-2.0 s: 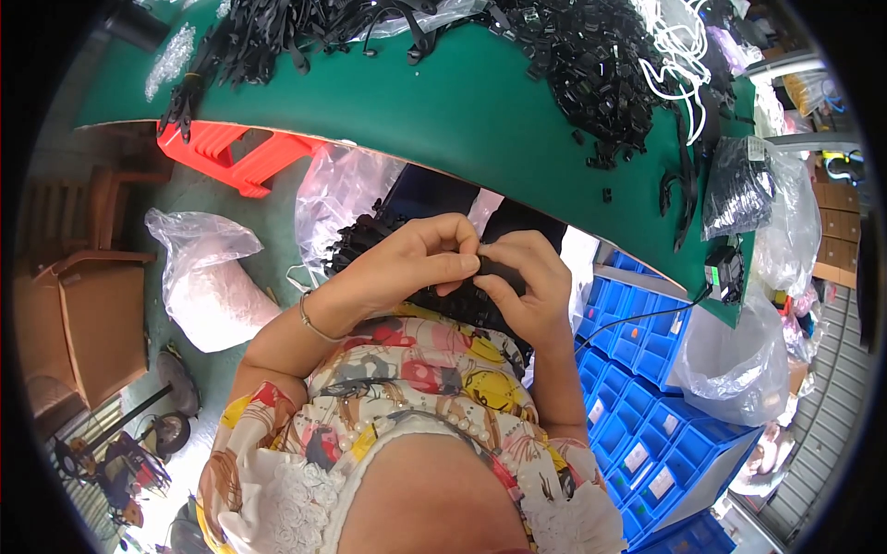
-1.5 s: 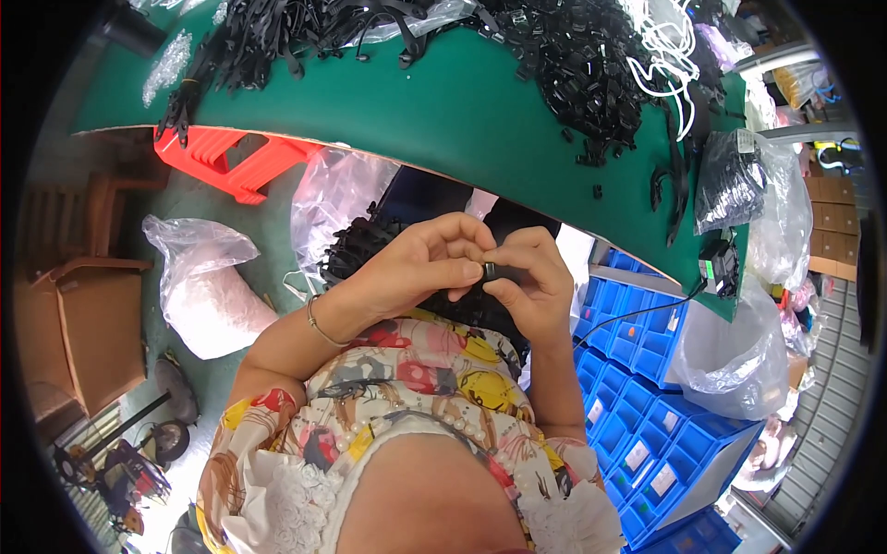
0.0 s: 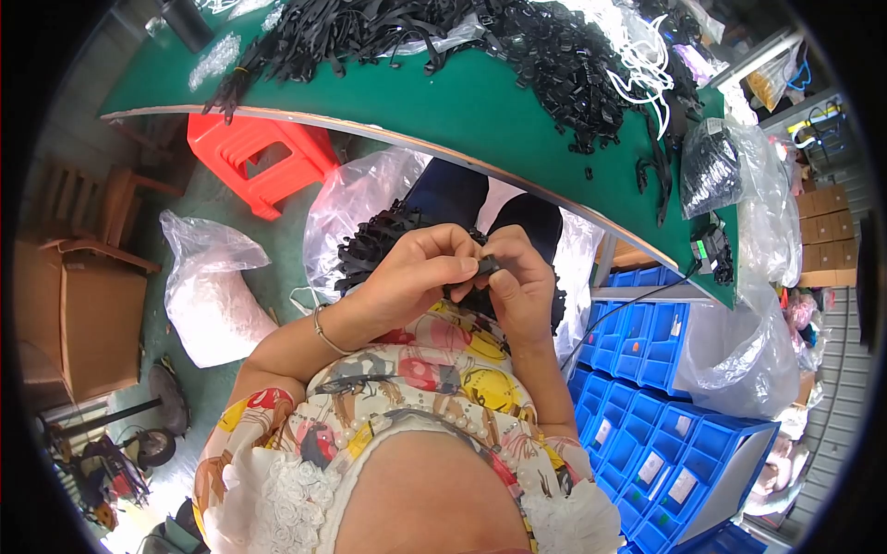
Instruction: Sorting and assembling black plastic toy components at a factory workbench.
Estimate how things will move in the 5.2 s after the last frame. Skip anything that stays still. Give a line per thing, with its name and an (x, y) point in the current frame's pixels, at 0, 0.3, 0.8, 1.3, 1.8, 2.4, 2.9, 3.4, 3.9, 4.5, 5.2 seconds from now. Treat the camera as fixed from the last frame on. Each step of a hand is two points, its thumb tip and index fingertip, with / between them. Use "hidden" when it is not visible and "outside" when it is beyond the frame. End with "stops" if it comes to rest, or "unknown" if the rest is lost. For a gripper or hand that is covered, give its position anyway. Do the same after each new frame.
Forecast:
black strap assembly with buckle: (486, 265) (487, 265) (488, 259) (498, 294) (503, 247) (502, 238) (494, 255) (451, 274) hidden hidden hidden
black rubber strap: hidden hidden hidden hidden hidden hidden hidden (656, 148) (685, 151) (664, 127) (511, 143)
black rubber strap: hidden hidden hidden hidden hidden hidden hidden hidden hidden (418, 33) (526, 157)
left hand: (475, 263)/(463, 266) (474, 262)/(464, 266) (485, 267)/(484, 246) (486, 296)/(474, 303) (500, 237)/(492, 256) (490, 219)/(496, 241) (409, 247)/(436, 224) (374, 266)/(386, 233) (392, 63)/(389, 54) (407, 24)/(401, 33) (484, 195)/(478, 193)
right hand: (493, 278)/(485, 255) (490, 279)/(485, 255) (506, 261)/(508, 264) (508, 288)/(506, 313) (492, 260)/(504, 231) (508, 248)/(507, 224) (553, 285)/(559, 262) (654, 146)/(661, 138) (686, 135)/(683, 132) (669, 117)/(660, 108) (525, 110)/(499, 102)

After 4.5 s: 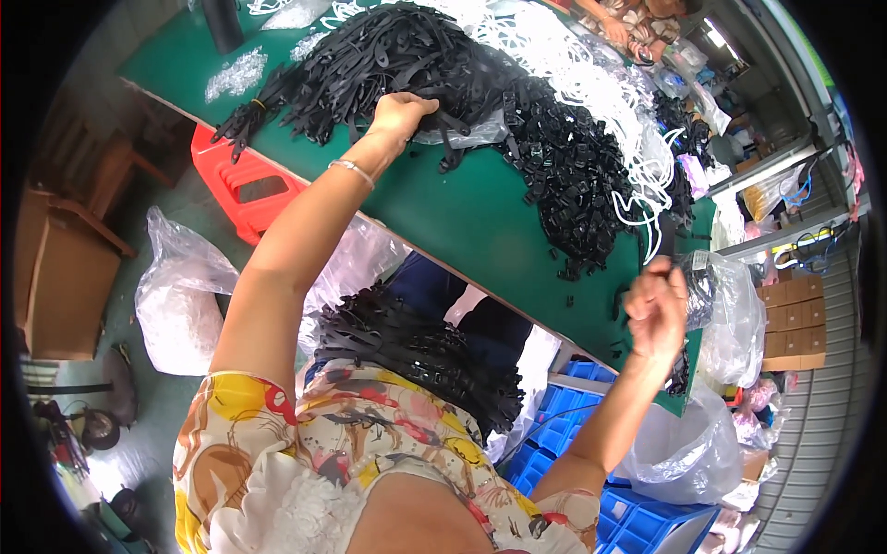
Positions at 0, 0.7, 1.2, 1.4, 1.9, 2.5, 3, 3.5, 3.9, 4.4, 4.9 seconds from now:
black rubber strap: (651, 284) (505, 268) (541, 305) (547, 315) (541, 324) (503, 344) (507, 342) (496, 347) (477, 362) (470, 366) (466, 342)
black rubber strap: (441, 116) (517, 287) (573, 292) (576, 308) (566, 340) (507, 373) (522, 370) (549, 375) (510, 384) (509, 384) (533, 385)
black plastic buckle: hidden hidden hidden (532, 177) (520, 283) (501, 323) (502, 338) (506, 351) (489, 358) (489, 364) (480, 344)
left hand: (433, 104)/(425, 111) (470, 319)/(465, 315) (538, 192)/(524, 176) (537, 196)/(529, 172) (506, 278)/(520, 280) (494, 302)/(501, 325) (497, 331)/(494, 337) (501, 344)/(497, 340) (489, 346)/(483, 356) (489, 354)/(481, 354) (484, 355)/(481, 335)
right hand: (658, 276)/(653, 264) (526, 239)/(504, 222) (553, 290)/(543, 266) (562, 302)/(549, 280) (541, 329)/(542, 304) (495, 353)/(507, 330) (507, 346)/(513, 341) (530, 363)/(510, 358) (478, 367)/(495, 350) (475, 371)/(495, 353) (526, 349)/(529, 339)

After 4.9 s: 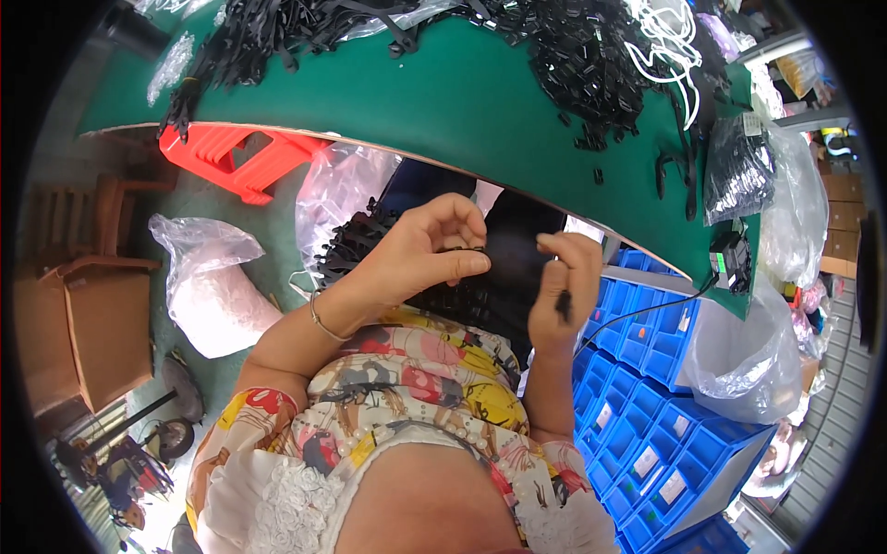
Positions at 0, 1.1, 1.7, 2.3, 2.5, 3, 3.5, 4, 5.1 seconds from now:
black rubber strap: (460, 252) (457, 263) (464, 280) (447, 223) (453, 242) hidden hidden hidden (449, 274)
black rubber strap: (561, 298) (528, 297) (532, 302) (517, 266) (518, 261) (502, 261) (489, 266) (494, 242) (484, 264)
black plastic buckle: (480, 251) (496, 269) (495, 266) (471, 208) (483, 228) (489, 248) (483, 259) (486, 240) (487, 263)
left hand: (485, 266)/(480, 239) (492, 267)/(484, 281) (483, 257)/(482, 281) (470, 234)/(473, 231) (488, 258)/(489, 246) (479, 241)/(469, 273) (474, 247)/(464, 282) (479, 246)/(474, 245) (472, 248)/(465, 259)
right hand: (546, 249)/(547, 234) (480, 285)/(503, 253) (491, 284)/(504, 253) (512, 235)/(516, 217) (497, 249)/(507, 227) (513, 251)/(501, 249) (496, 257)/(489, 262) (498, 252)/(505, 250) (476, 279)/(485, 250)

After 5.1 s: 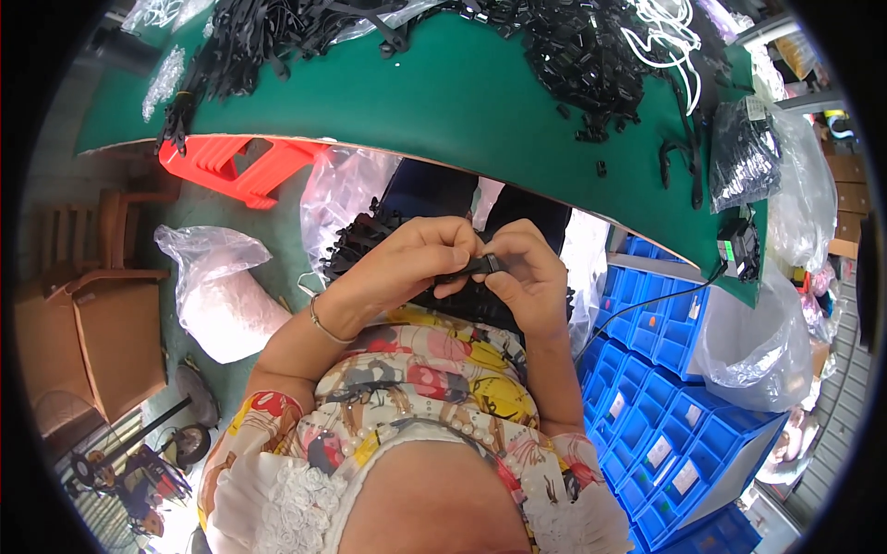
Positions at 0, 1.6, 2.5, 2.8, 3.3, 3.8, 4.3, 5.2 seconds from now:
black rubber strap: (450, 277) hidden (422, 259) (405, 284) hidden hidden hidden hidden
black rubber strap: (485, 265) (512, 277) (538, 274) (495, 305) hidden hidden hidden hidden
black plastic buckle: (488, 263) (493, 271) (473, 265) (452, 293) hidden hidden hidden hidden
black rubber strap: hidden hidden hidden hidden (688, 120) (714, 140) (680, 188) (612, 196)
black rubber strap: hidden hidden hidden hidden hidden (355, 18) (363, 31) (647, 184)
left hand: (472, 250)/(465, 261) (489, 269)/(482, 281) (446, 279)/(458, 257) (372, 294)/(392, 263) (362, 285)/(369, 249) (350, 43)/(346, 24) (378, 60)/(369, 58) (552, 106)/(557, 96)
right hand: (478, 279)/(486, 250) (479, 285)/(492, 247) (515, 288)/(530, 258) (511, 322)/(512, 303) (682, 131)/(691, 127) (714, 136)/(708, 125) (698, 153)/(675, 144) (614, 202)/(596, 186)

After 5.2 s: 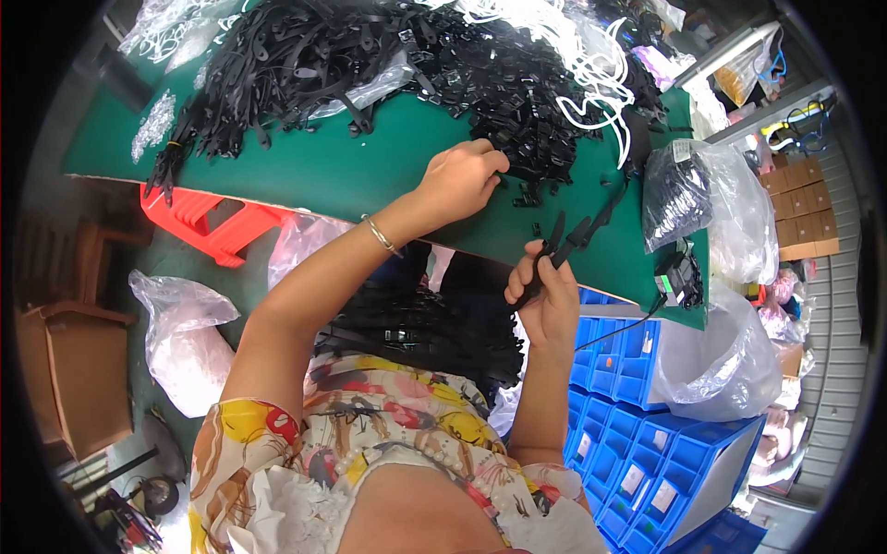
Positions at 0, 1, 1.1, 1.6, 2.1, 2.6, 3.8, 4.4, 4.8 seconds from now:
black rubber strap: (546, 252) (492, 257) (481, 262) (456, 286) (452, 293) (455, 291) (418, 317) (438, 307) (416, 307)
black rubber strap: (577, 238) (523, 252) (516, 257) (506, 281) (507, 290) (508, 292) (486, 295) (494, 293) (477, 309)
black plastic buckle: (499, 166) (457, 280) (453, 279) (433, 273) (430, 272) (440, 281) (439, 306) stops
left hand: (495, 178)/(499, 168) (465, 281)/(466, 272) (458, 284)/(461, 276) (422, 252)/(442, 278) (415, 249)/(432, 275) (424, 264)/(435, 283) (425, 296)/(422, 307) (434, 296)/(432, 296) (434, 322)/(430, 307)
right hand: (548, 258)/(532, 245) (497, 273)/(481, 249) (486, 278)/(473, 254) (455, 300)/(459, 270) (456, 306)/(460, 280) (454, 300)/(464, 275) (440, 319)/(442, 298) (453, 307)/(448, 291) (444, 309)/(442, 327)

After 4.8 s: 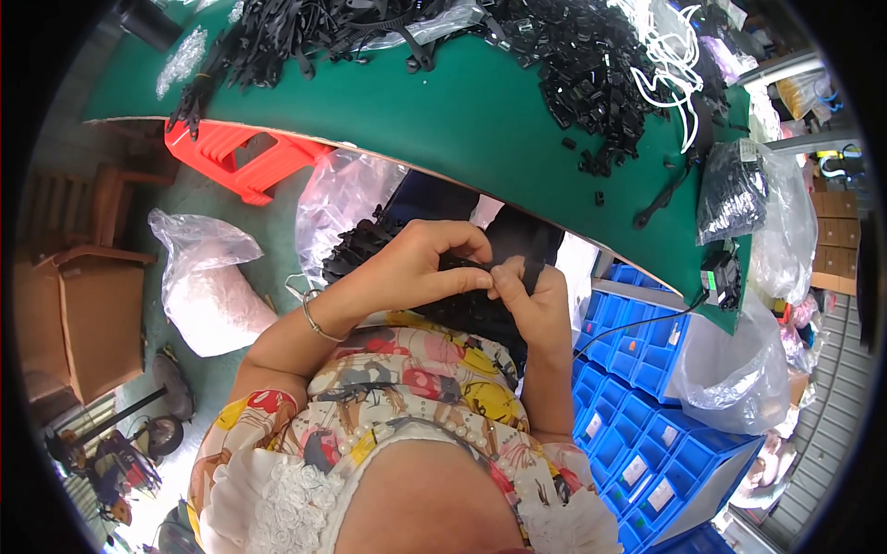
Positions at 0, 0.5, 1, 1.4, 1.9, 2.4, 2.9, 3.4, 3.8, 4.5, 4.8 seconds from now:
black rubber strap: (464, 263) (486, 298) (474, 266) (469, 275) (477, 253) (455, 232) hidden hidden hidden hidden (457, 281)
black rubber strap: (531, 274) (542, 292) (553, 279) (553, 279) (528, 258) (521, 258) (513, 259) (512, 262) (511, 265) (502, 269) (490, 273)
black plastic buckle: (492, 269) (483, 296) (493, 269) (499, 276) (460, 214) (489, 215) (495, 233) (490, 248) (493, 254) (483, 264) (483, 273)
left hand: (484, 282)/(480, 265) (475, 286)/(466, 306) (480, 271)/(476, 287) (475, 272)/(478, 288) (444, 218)/(456, 207) (492, 249)/(500, 218) (482, 220)/(484, 249) (476, 232)/(479, 268) (486, 250)/(478, 262) (479, 249)/(487, 257) (475, 255)/(468, 271)
right hand: (495, 269)/(489, 288) (510, 301)/(505, 327) (490, 284)/(504, 254) (496, 290)/(502, 262) (484, 265)/(476, 257) (485, 262)/(480, 245) (525, 258)/(513, 253) unknown

